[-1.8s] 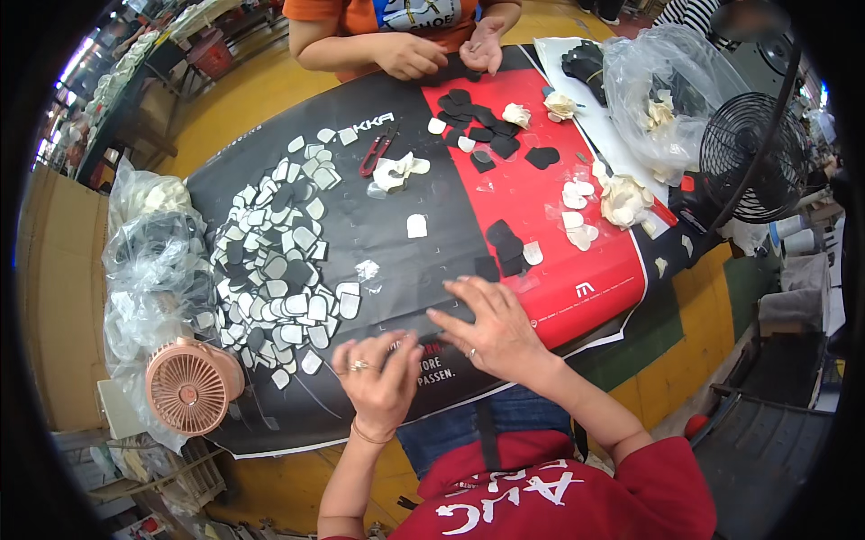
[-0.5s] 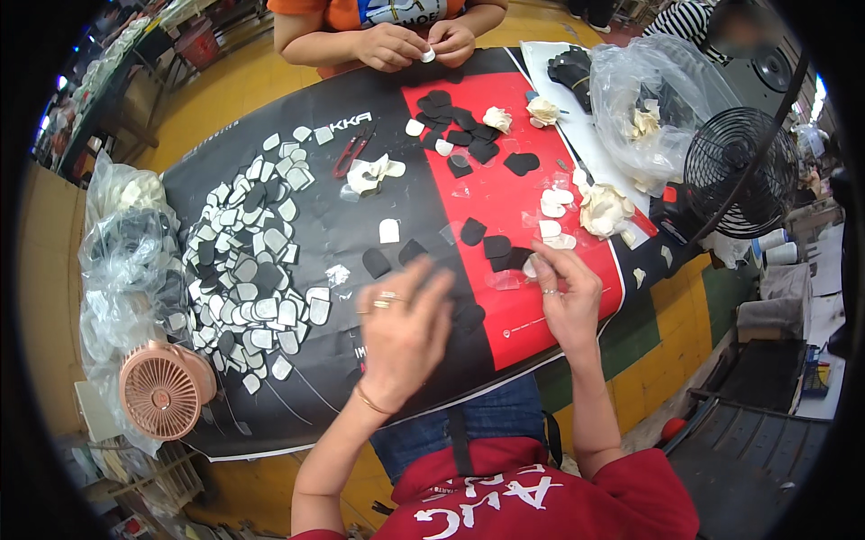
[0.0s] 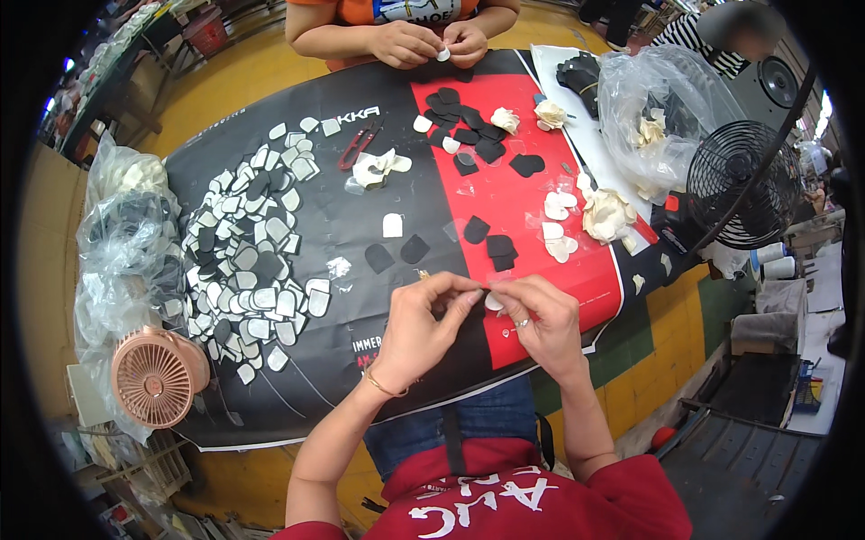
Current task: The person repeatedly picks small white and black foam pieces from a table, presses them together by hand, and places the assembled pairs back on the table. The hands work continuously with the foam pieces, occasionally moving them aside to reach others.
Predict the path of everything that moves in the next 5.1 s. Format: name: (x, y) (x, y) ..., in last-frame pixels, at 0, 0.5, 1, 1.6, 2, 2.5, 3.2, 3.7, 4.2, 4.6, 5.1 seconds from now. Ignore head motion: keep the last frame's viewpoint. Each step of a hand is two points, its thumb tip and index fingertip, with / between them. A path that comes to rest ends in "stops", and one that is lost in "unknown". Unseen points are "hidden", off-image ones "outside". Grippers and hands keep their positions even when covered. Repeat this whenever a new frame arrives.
white foam piece: (493, 301) (516, 301) (497, 308) (461, 306) (455, 306) (455, 307) (457, 306) (459, 304) (434, 365) hidden hidden
black foam piece: hidden hidden hidden (451, 311) (447, 312) (450, 310) (453, 310) (457, 307) (432, 367) hidden hidden
left hand: (476, 298)/(474, 284) (461, 320)/(476, 303) (448, 325)/(455, 308) (435, 332)/(441, 310) (436, 335)/(443, 313) (436, 337)/(447, 313) (431, 343)/(447, 315) (434, 342)/(443, 313) (426, 381)/(419, 372) (359, 346)/(355, 352) (337, 339)/(326, 328)
right hand: (502, 296)/(498, 281) (526, 298)/(523, 285) (504, 311)/(503, 296) (467, 303)/(468, 297) (458, 300)/(463, 298) (460, 303)/(463, 301) (464, 295)/(480, 270) (471, 287)/(489, 268) (521, 268)/(532, 254) (562, 250)/(569, 240) (541, 239)/(555, 220)

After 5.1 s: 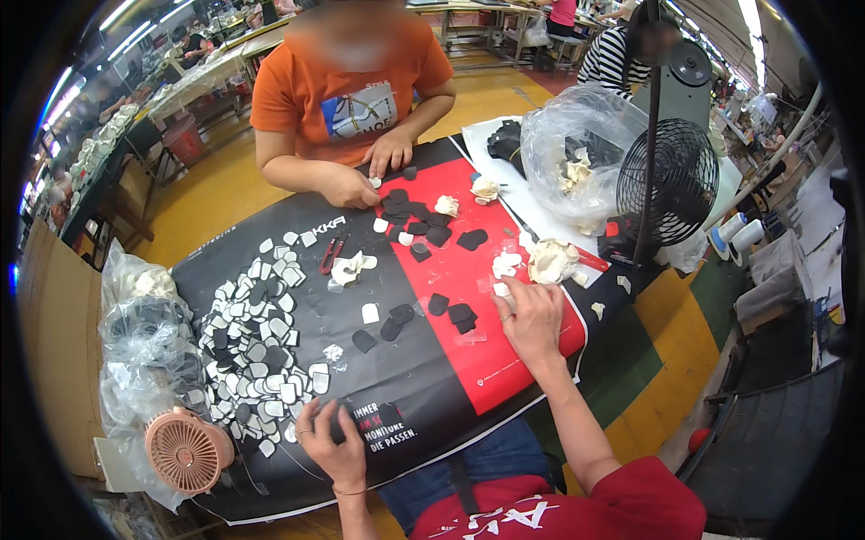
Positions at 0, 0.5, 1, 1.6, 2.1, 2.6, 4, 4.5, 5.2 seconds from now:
white foam piece: (500, 289) (505, 286) (475, 335) (467, 339) (459, 338) (466, 326) hidden hidden hidden
left hand: (342, 413)/(331, 404) (343, 416)/(336, 406) (456, 346)/(452, 328) (451, 355)/(463, 342) (418, 332)/(417, 322) (433, 378)/(428, 356) (448, 426)/(445, 403) (457, 457)/(451, 448) (471, 481)/(457, 477)
right hand: (499, 298)/(507, 279) (504, 292)/(513, 267) (480, 344)/(478, 326) (476, 340)/(473, 316) (472, 344)/(479, 330) (472, 340)/(470, 314) (459, 426)/(450, 404) (461, 465)/(451, 437) (483, 473)/(480, 472)

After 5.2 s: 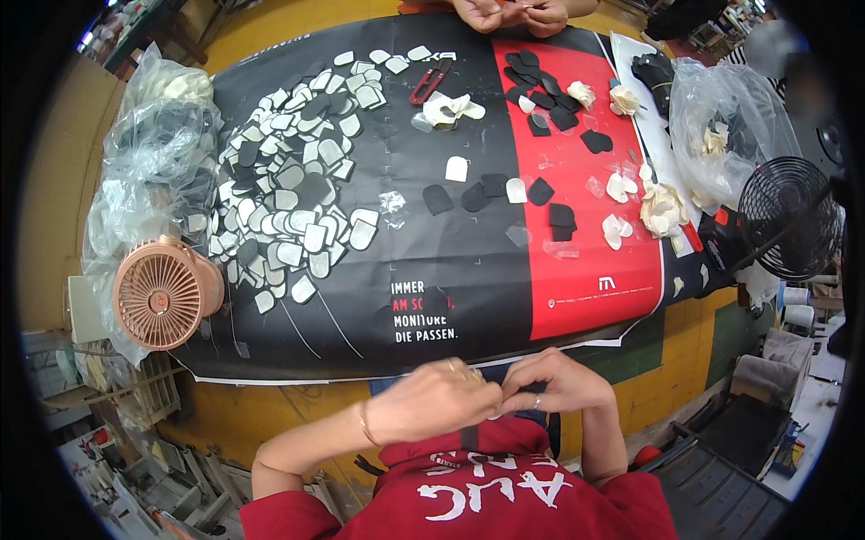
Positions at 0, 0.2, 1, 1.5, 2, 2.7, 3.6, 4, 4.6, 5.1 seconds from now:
white foam piece: hidden (533, 354) (485, 292) (480, 293) (477, 293) (477, 293) (470, 295) (473, 285) hidden hidden
black foam piece: (435, 300) (443, 299) (474, 295) (474, 298) (472, 299) (473, 294) (468, 295) (471, 286) hidden hidden
left hand: (492, 415)/(480, 405) (421, 316)/(437, 298) (465, 330)/(467, 304) (464, 334)/(465, 310) (464, 334)/(467, 309) (462, 332)/(469, 301) (458, 332)/(466, 299) (453, 326)/(463, 296) (361, 305)/(313, 273) (361, 305)/(332, 271)
right hand: (505, 409)/(501, 405) (539, 346)/(533, 343) (494, 283)/(491, 272) (484, 284)/(486, 277) (481, 284)/(481, 276) (477, 284)/(482, 278) (464, 284)/(490, 275) (483, 259)/(496, 248) (614, 238)/(622, 229) (510, 207)/(518, 189)

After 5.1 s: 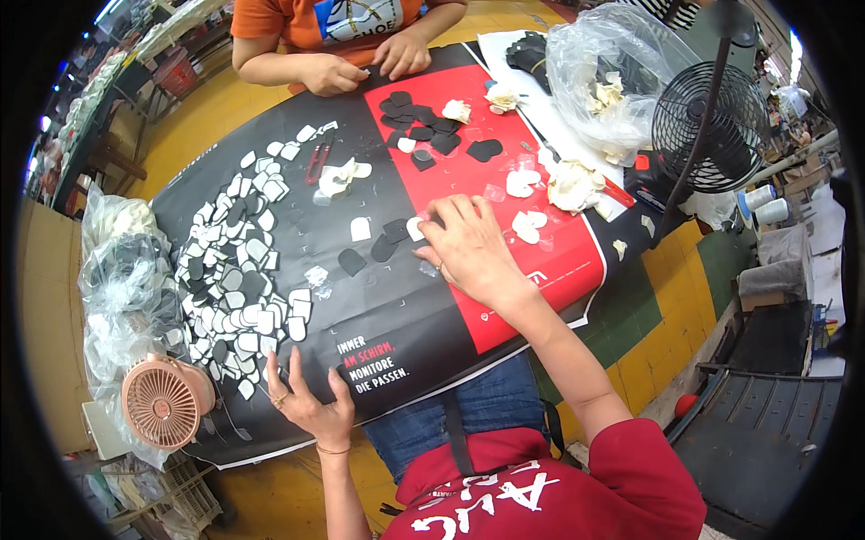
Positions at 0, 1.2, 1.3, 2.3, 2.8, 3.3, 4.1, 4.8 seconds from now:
white foam piece: (415, 228) (425, 324) (429, 321) (445, 331) (436, 322) (445, 328) (461, 353) (466, 316)
black foam piece: (351, 262) (351, 262) (351, 262) (351, 262) (351, 262) (351, 262) (351, 262) (358, 286)
left hand: (328, 370)/(292, 348) (419, 346)/(416, 332) (423, 346)/(421, 333) (429, 351)/(428, 339) (428, 346)/(428, 333) (432, 348)/(433, 340) (431, 374)/(438, 361) (375, 312)/(365, 289)
right hand: (423, 243)/(424, 224) (445, 344)/(449, 331) (442, 347)/(446, 334) (461, 343)/(465, 341) (456, 350)/(458, 334) (456, 336)/(463, 333) (467, 329)/(446, 302) (475, 313)/(472, 306)

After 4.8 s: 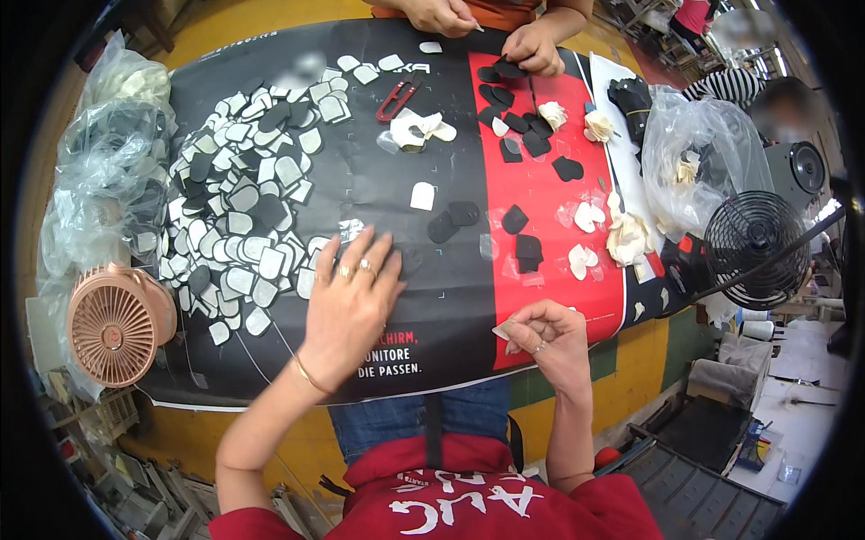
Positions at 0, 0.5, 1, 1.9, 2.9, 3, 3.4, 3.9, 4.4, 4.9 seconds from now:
white foam piece: (503, 331) (467, 318) (439, 307) (438, 305) (439, 305) (441, 303) (438, 302) (393, 285) (344, 265) (344, 265)
white foam piece: hidden hidden hidden hidden hidden hidden hidden (574, 264) (573, 260) (574, 319)
black foam piece: (395, 256) (423, 316) (434, 309) (436, 307) (437, 306) (438, 304) (436, 303) (393, 287) (344, 268) (344, 268)
black foam piece: (442, 228) (442, 228) (442, 228) (442, 228) (442, 228) (442, 228) (442, 228) (442, 228) (439, 290) hidden
left hand: (397, 288)/(396, 260) (420, 337)/(418, 317) (415, 347)/(423, 317) (414, 345)/(424, 316) (415, 344)/(427, 309) (414, 345)/(426, 309) (412, 341)/(419, 306) (383, 268)/(379, 238) (400, 306)/(411, 285) (480, 362)/(479, 327)
right hand: (507, 328)/(505, 319) (476, 320)/(471, 304) (446, 306)/(441, 272) (442, 307)/(447, 260) (451, 307)/(473, 278) (455, 304)/(477, 277) (435, 328)/(451, 281) (559, 288)/(567, 279) (569, 275)/(578, 257) (573, 310)/(580, 305)

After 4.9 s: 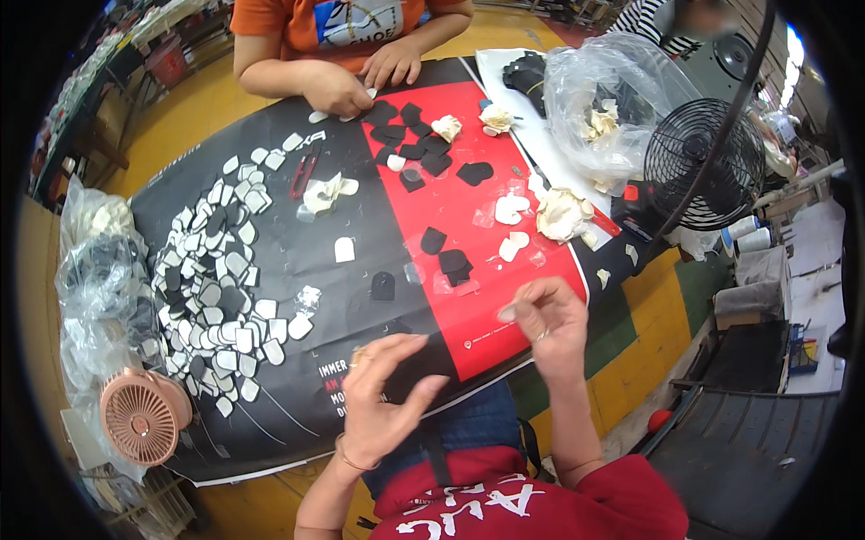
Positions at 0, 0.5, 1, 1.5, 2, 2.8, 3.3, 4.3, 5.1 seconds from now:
white foam piece: (508, 313) (442, 347) (428, 334) (405, 341) (402, 339) (402, 337) (405, 338) (400, 338) hidden
black foam piece: hidden hidden hidden (386, 356) (396, 346) (395, 340) (400, 340) (398, 341) hidden
left hand: (437, 378)/(423, 347) (399, 342)/(401, 333) (359, 347)/(354, 344) (388, 383)/(396, 361) (399, 380)/(404, 354) (399, 378)/(400, 346) (396, 380)/(401, 348) (391, 377)/(394, 344) (369, 375)/(349, 342)
right hand: (509, 305)/(516, 297) (448, 341)/(444, 327) (429, 335)/(427, 317) (411, 337)/(410, 328) (409, 333)/(411, 329) (410, 331)/(417, 327) (411, 330)/(419, 329) (401, 317)/(427, 293) (500, 251)/(512, 243)

